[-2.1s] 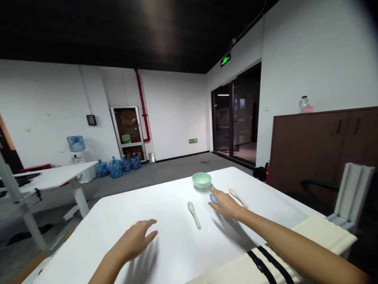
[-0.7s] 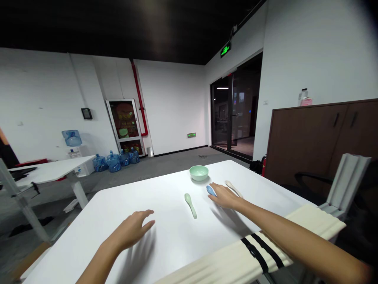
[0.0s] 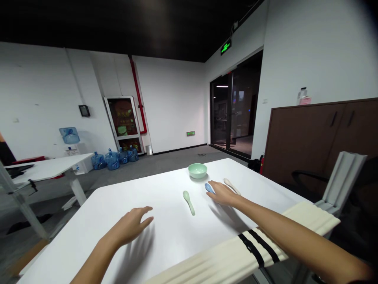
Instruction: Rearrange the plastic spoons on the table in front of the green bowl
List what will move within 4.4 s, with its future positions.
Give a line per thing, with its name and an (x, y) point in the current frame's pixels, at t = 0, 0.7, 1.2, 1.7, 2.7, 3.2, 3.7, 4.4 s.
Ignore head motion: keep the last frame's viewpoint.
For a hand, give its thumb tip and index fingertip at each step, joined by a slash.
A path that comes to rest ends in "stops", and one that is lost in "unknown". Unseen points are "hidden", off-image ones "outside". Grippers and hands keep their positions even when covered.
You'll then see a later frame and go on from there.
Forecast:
beige plastic spoon: (232, 185) (232, 185) (232, 185) (232, 185) (231, 184) (227, 181) (201, 169) (198, 173)
right hand: (209, 193)/(210, 189) (209, 193)/(210, 189) (209, 193)/(210, 189) (209, 193)/(211, 190) (231, 188)/(237, 186) (229, 184)/(233, 183) (202, 169)/(206, 171) (198, 169)/(203, 172)

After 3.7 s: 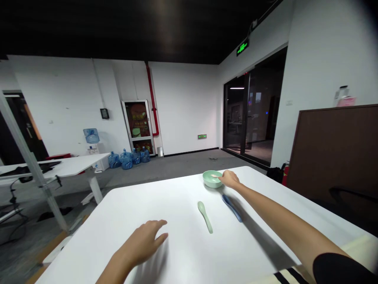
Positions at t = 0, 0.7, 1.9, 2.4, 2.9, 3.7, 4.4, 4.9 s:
beige plastic spoon: (219, 177) (216, 182) (215, 185) (214, 181) (215, 183) (215, 190) (214, 211) (214, 213)
right hand: (220, 178)/(224, 180) (215, 178)/(220, 181) (230, 198)/(232, 193) (217, 180)/(222, 183) unknown

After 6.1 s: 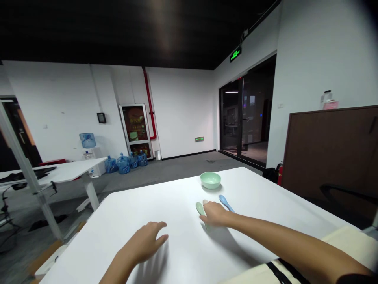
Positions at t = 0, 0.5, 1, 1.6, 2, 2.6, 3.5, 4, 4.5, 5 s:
green plastic spoon: (202, 213) (202, 213) (212, 193) (240, 196) (240, 198) (240, 199) (245, 201) stops
right hand: (203, 217)/(207, 212) (203, 219)/(205, 215) (214, 197)/(220, 203) (244, 199)/(246, 200) (245, 201)/(246, 201) (244, 203)/(246, 202) (222, 207)/(222, 196) (223, 215)/(221, 201) (223, 215)/(223, 203) (224, 215)/(224, 206)

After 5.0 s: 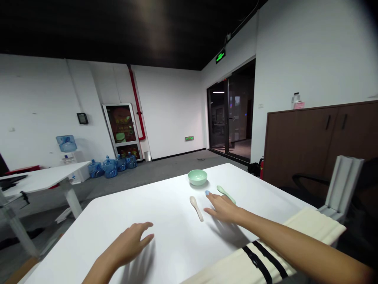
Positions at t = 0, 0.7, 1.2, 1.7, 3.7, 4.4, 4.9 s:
beige plastic spoon: (197, 207) (197, 207) (197, 207) (197, 207) (193, 207) (199, 178) (197, 180)
right hand: (206, 209)/(207, 201) (206, 209)/(208, 202) (206, 209)/(208, 202) (208, 203)/(210, 199) (198, 213)/(200, 211) (198, 177)/(202, 177) (197, 179)/(200, 179)

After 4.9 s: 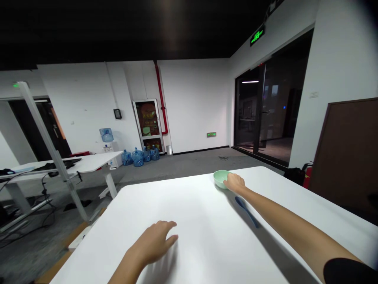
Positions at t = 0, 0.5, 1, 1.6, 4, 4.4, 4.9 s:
beige plastic spoon: (226, 182) (227, 184) (227, 184) (227, 184) hidden (230, 182) (235, 210)
right hand: (226, 181)/(229, 181) (227, 179)/(232, 184) (239, 206)/(239, 192) (243, 214)/(241, 198) unknown

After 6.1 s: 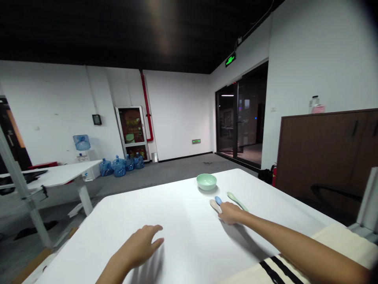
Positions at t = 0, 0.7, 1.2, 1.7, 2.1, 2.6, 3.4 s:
blue plastic spoon: (219, 201) (219, 201) (219, 201) (219, 201) (219, 201) (225, 207) (215, 200)
right hand: (220, 217)/(225, 216) (221, 218)/(224, 215) (221, 215)/(225, 214) (224, 202)/(229, 203) (225, 205)/(230, 207) (226, 210)/(229, 209) (217, 204)/(222, 208)

